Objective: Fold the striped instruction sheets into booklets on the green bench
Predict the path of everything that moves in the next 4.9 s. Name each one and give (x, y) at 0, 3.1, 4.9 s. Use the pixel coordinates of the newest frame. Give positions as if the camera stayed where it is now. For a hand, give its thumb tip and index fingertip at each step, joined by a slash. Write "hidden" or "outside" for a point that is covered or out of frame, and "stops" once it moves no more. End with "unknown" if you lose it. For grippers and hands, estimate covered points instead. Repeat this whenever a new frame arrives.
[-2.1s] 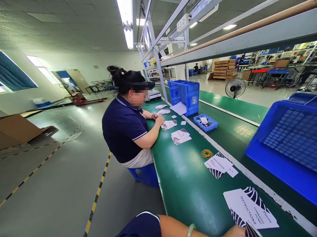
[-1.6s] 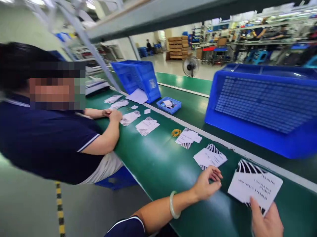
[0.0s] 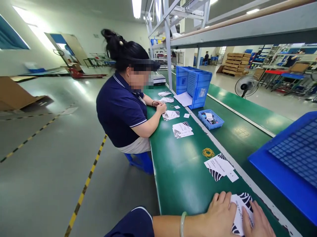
stack of striped instruction sheets: (241, 213) outside outside
left hand: outside/(236, 205) outside outside
right hand: (244, 210)/(250, 202) outside outside

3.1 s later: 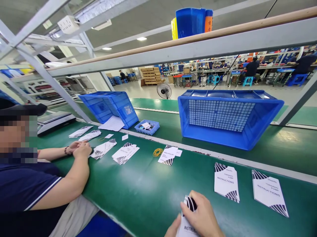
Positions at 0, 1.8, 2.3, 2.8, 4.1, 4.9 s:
stack of striped instruction sheets: (188, 221) (190, 187) (194, 183) (195, 195) (199, 196) (184, 180)
striped instruction booklet: hidden hidden hidden hidden (199, 190) (207, 185)
left hand: (179, 216)/(196, 211) (190, 175)/(202, 174) unknown
right hand: (183, 203)/(191, 210) (220, 171)/(231, 165) (212, 186)/(209, 179) (213, 188)/(213, 190) (211, 186)/(212, 188) (219, 184)/(220, 189)

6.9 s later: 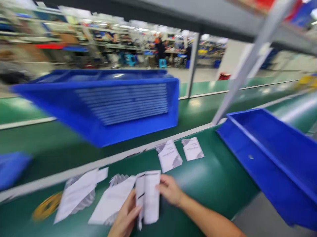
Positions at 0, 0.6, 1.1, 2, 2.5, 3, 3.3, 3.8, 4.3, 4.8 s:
striped instruction booklet: (148, 196) (107, 197) (108, 196) (95, 202) (91, 204) (90, 204) (90, 207) (122, 204) (115, 218) (105, 227)
left hand: (139, 203)/(143, 185) (115, 199)/(127, 182) (112, 192)/(120, 184) (53, 211)/(73, 197) (48, 214)/(71, 199) (48, 215)/(70, 200) (77, 204)/(94, 191) (135, 197)/(128, 178) (129, 194)/(120, 180) (117, 191)/(120, 187)
right hand: (154, 190)/(153, 187) (159, 174)/(159, 176) (160, 173)/(159, 173) (163, 168)/(164, 167) (163, 168)/(164, 167) (163, 168)/(164, 167) (162, 170)/(162, 169) (155, 179)/(156, 173) (149, 194)/(148, 180) (149, 192)/(145, 187)

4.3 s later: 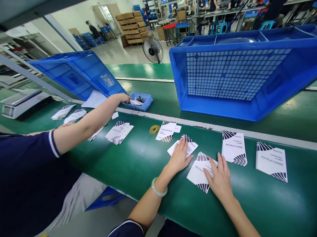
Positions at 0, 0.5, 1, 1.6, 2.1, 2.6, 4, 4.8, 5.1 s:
striped instruction booklet: (202, 172) (204, 182) stops
striped instruction booklet: hidden hidden hidden hidden (185, 149) (184, 150) (199, 151) stops
left hand: (194, 157)/(190, 142) (188, 148)/(189, 147) (192, 154)/(188, 149) (186, 150)/(181, 142) (181, 145)/(181, 141) (180, 144)/(181, 144) (178, 140)/(180, 141) (179, 141)/(181, 142) (180, 143)/(182, 144)
right hand: (207, 169)/(209, 158) (210, 168)/(207, 162) (207, 169)/(204, 164) (207, 169)/(204, 165) (207, 169)/(204, 165) (207, 169)/(204, 165) (218, 164)/(214, 163) stops

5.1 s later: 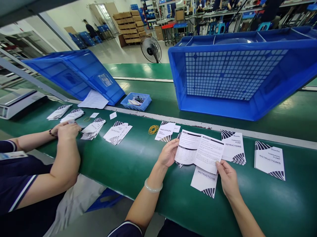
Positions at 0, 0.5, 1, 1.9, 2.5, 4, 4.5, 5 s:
striped instruction booklet: (199, 151) (201, 153) (208, 158) (203, 155) (208, 162) (223, 170) (201, 148) (199, 146)
left hand: (179, 143)/(181, 144) (183, 147)/(184, 149) (195, 155)/(195, 154) (200, 166)/(199, 145) (205, 175)/(207, 156) (209, 183)/(216, 166) (172, 138)/(174, 135) (168, 136)/(170, 133)
right hand: (217, 164)/(213, 162) (217, 163)/(213, 161) (214, 166)/(210, 165) (214, 168)/(212, 164) (210, 172)/(208, 167) (220, 166)/(221, 161) (222, 163)/(224, 153) (223, 162)/(224, 153)

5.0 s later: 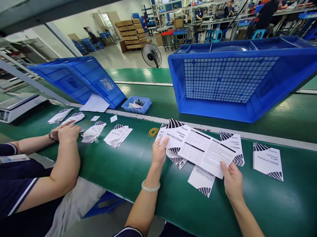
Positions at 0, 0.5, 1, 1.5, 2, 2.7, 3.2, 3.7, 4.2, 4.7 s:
striped instruction booklet: (197, 147) (201, 153) (211, 166) (200, 178) (202, 184) stops
striped instruction booklet: hidden hidden (181, 151) (181, 151) (181, 149) (208, 162) (209, 165) (230, 155) (227, 156) (221, 157)
translucent printed cover sheet: hidden hidden hidden hidden hidden hidden hidden (204, 169) (203, 167) (174, 150)
left hand: (168, 138)/(170, 135) (181, 145)/(183, 143) (205, 168)/(202, 164) (180, 149)/(174, 140) (177, 144)/(175, 142) (208, 179)/(201, 149) (211, 191)/(206, 152) (202, 169)/(198, 154) (196, 158)/(193, 159) (185, 150)/(181, 147)
right hand: (222, 163)/(223, 154) (221, 163)/(222, 154) (221, 165)/(224, 155) (210, 168)/(210, 161) (210, 168)/(209, 161) (210, 171)/(206, 169) (209, 174)/(208, 163) (235, 160)/(235, 153) (231, 161)/(233, 152) (226, 162)/(227, 154)

